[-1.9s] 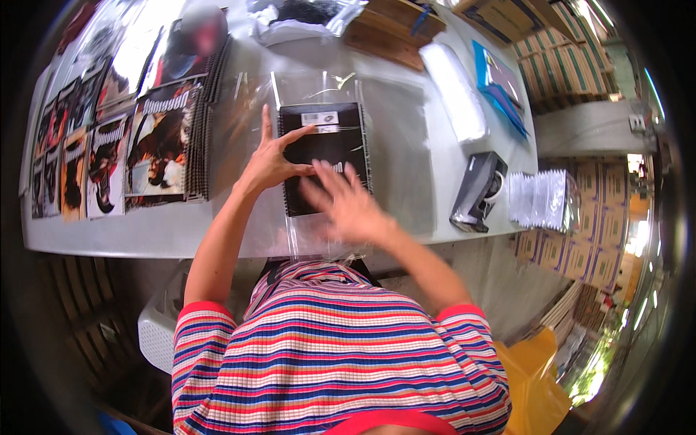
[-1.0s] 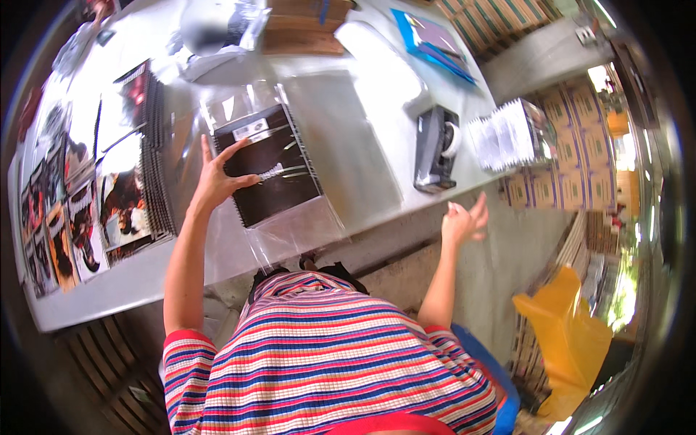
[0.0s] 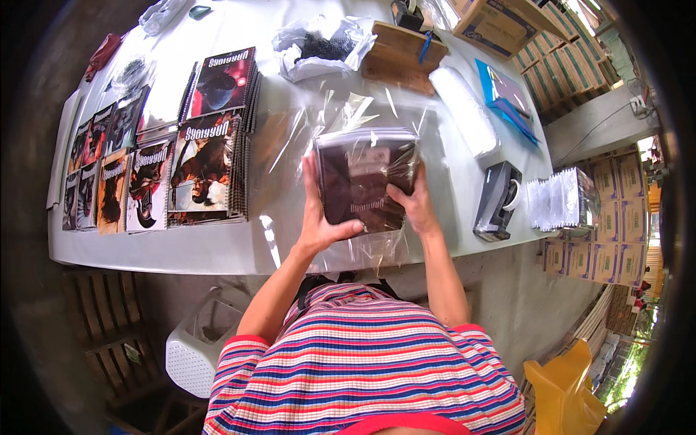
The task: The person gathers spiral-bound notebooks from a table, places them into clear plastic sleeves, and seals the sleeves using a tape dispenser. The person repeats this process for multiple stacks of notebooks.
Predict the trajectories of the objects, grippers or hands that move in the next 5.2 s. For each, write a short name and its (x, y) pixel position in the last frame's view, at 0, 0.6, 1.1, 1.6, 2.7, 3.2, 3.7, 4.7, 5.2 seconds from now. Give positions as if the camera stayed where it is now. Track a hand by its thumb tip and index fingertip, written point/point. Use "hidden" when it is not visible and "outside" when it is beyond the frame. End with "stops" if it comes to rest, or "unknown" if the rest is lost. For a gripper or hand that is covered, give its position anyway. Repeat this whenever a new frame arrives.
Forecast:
stack of spiral notebooks in clear plastic: (367, 183) (384, 187) (393, 189) (391, 184) (399, 182) (400, 185) (398, 181) (384, 184) (384, 189)
left hand: (366, 225)/(303, 158) (372, 241)/(317, 155) (355, 226)/(358, 189) (357, 233)/(397, 192) (346, 243)/(403, 189) (334, 230)/(410, 198) (394, 199)/(391, 181) (388, 118)/(396, 119) (375, 161)/(368, 153)
right hand: (387, 190)/(400, 159) (392, 226)/(435, 154) (410, 227)/(446, 179) (405, 228)/(413, 177) (498, 253)/(501, 254) (398, 177)/(403, 101) (421, 206)/(417, 194) (402, 180)/(419, 122) (404, 159)/(407, 154)

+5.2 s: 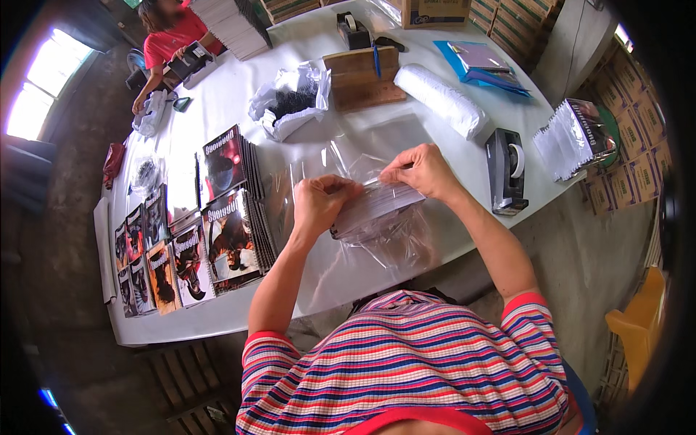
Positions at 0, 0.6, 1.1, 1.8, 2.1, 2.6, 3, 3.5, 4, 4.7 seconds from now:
stack of spiral notebooks in clear plastic: (376, 210) (374, 215) (373, 216) (384, 199) (382, 199) (386, 197) (381, 199) (382, 203) (377, 209) (369, 218)
left hand: (358, 189)/(352, 185) (339, 138)/(333, 125) (369, 205)/(360, 171) (369, 221)/(383, 218) (369, 222)/(380, 218) (371, 221)/(382, 216) (369, 224)/(382, 217) (372, 229)/(387, 210) (415, 209)/(422, 151) (368, 247)/(323, 206)
right hand: (382, 178)/(386, 171) (381, 184)/(383, 177) (385, 188)/(385, 182) (520, 185)/(515, 195) (537, 215)/(529, 202) (512, 221)/(512, 222) (513, 219)/(503, 221) (391, 223)/(387, 240) (361, 265)/(361, 268) (398, 238)/(391, 185)

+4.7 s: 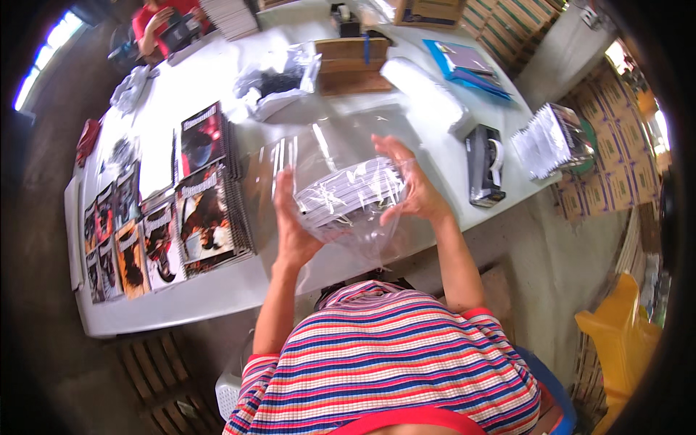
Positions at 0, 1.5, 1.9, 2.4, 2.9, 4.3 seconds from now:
stack of spiral notebooks in clear plastic: (350, 196) (343, 193) (348, 187) (348, 187) (351, 188) (343, 221)
black tape dispenser with white roll: (485, 165) (485, 165) (485, 165) (485, 165) (485, 163) (437, 50)
left hand: (347, 227)/(303, 182) (334, 250)/(347, 193) (327, 250)/(350, 197) (311, 245)/(355, 196) (310, 245)/(359, 199) (330, 285)/(347, 233)
right hand: (379, 217)/(375, 163) (395, 234)/(356, 202) (374, 168)/(360, 160) (435, 111)/(439, 93) (497, 177)/(512, 167) (448, 62)/(459, 56)

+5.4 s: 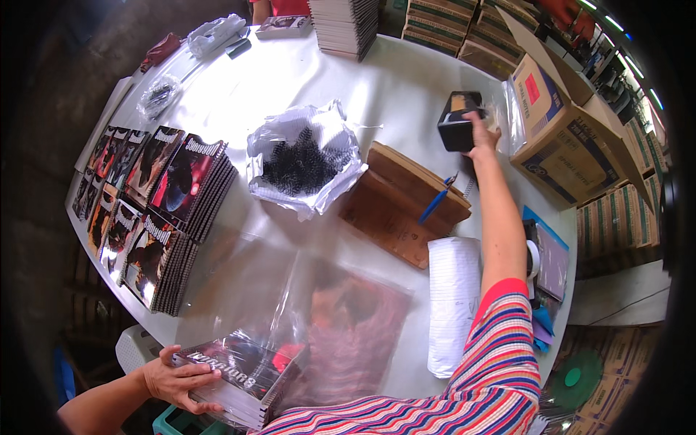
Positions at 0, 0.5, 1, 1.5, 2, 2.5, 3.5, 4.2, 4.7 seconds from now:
stack of spiral notebooks in clear plastic: (239, 376) (235, 380) (234, 375) (238, 370) (236, 379) (246, 380) (234, 391) (224, 387) (224, 382)
dark tape dispenser with cream roll: (460, 121) (565, 267) outside (428, 432) outside (422, 421) stops
left hand: (205, 399)/(218, 408) (202, 393)/(227, 396) (198, 381)/(231, 405) (195, 383)/(232, 399) (197, 393)/(232, 399) (189, 382)/(234, 396) (188, 373)/(236, 401) (226, 396)/(231, 383) (218, 391)/(195, 316)
right hand: (464, 112)/(491, 118) (604, 309)/(616, 234) outside (463, 419)/outside outside (440, 433)/(445, 427) (245, 394)/(259, 339) outside (236, 400)/(317, 361)

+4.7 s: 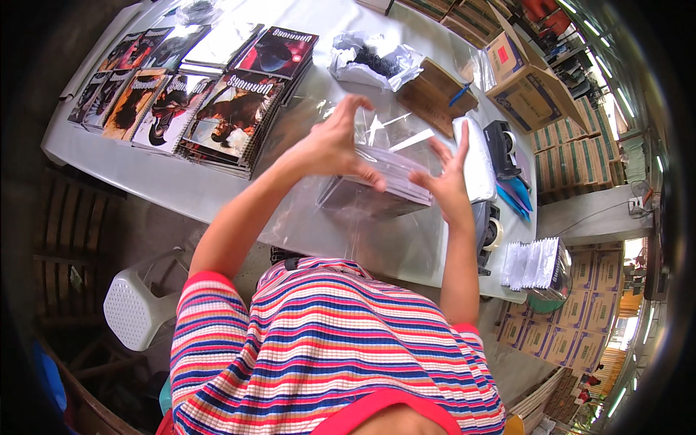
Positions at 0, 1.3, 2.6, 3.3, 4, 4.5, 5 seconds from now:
stack of spiral notebooks in clear plastic: (376, 183) (363, 192) (344, 177) (367, 185) (375, 195) (349, 193) (564, 253)
left hand: (383, 182)/(376, 106) (373, 164)/(369, 159) (351, 176)/(368, 177) (366, 190)/(385, 184) (350, 213)/(388, 164) (317, 147)/(343, 155) (492, 197)/(506, 158)
right hand: (406, 182)/(460, 129) (392, 168)/(395, 169) (485, 265)/(477, 262) (446, 222)/(423, 228) (368, 211)/(365, 230) (452, 217)/(425, 179) (562, 304)/(565, 283)

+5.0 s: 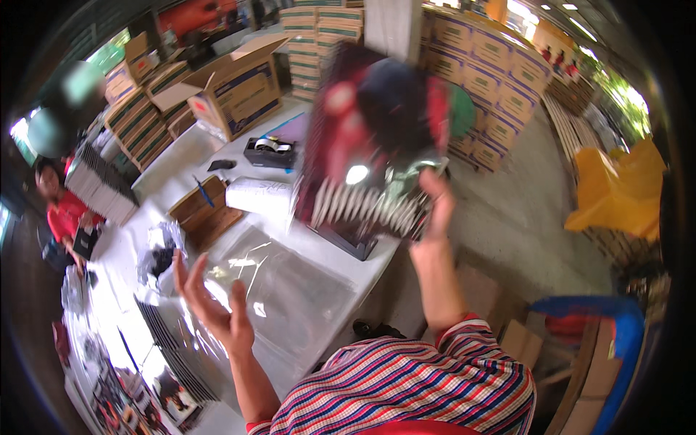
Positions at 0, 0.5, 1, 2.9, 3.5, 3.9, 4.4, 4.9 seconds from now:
stack of spiral notebooks in clear plastic: (372, 141) (415, 115) (388, 130) (388, 130) (388, 130) hidden hidden hidden
Warriors notebook with brown and cream cover: (174, 394) (174, 394) (174, 394) outside outside outside outside outside
Warriors notebook with red and white Spartan cover: (153, 414) (153, 414) (153, 414) hidden outside outside hidden hidden
Warriors notebook with orange cover: (141, 431) (141, 431) (141, 431) (141, 431) (136, 434) outside outside outside
left hand: (233, 287)/(201, 262) (267, 379)/(247, 374) (251, 399)/(225, 400) unknown
right hand: (424, 173)/(401, 156) (433, 109)/(430, 112) (432, 98)/(458, 88) unknown

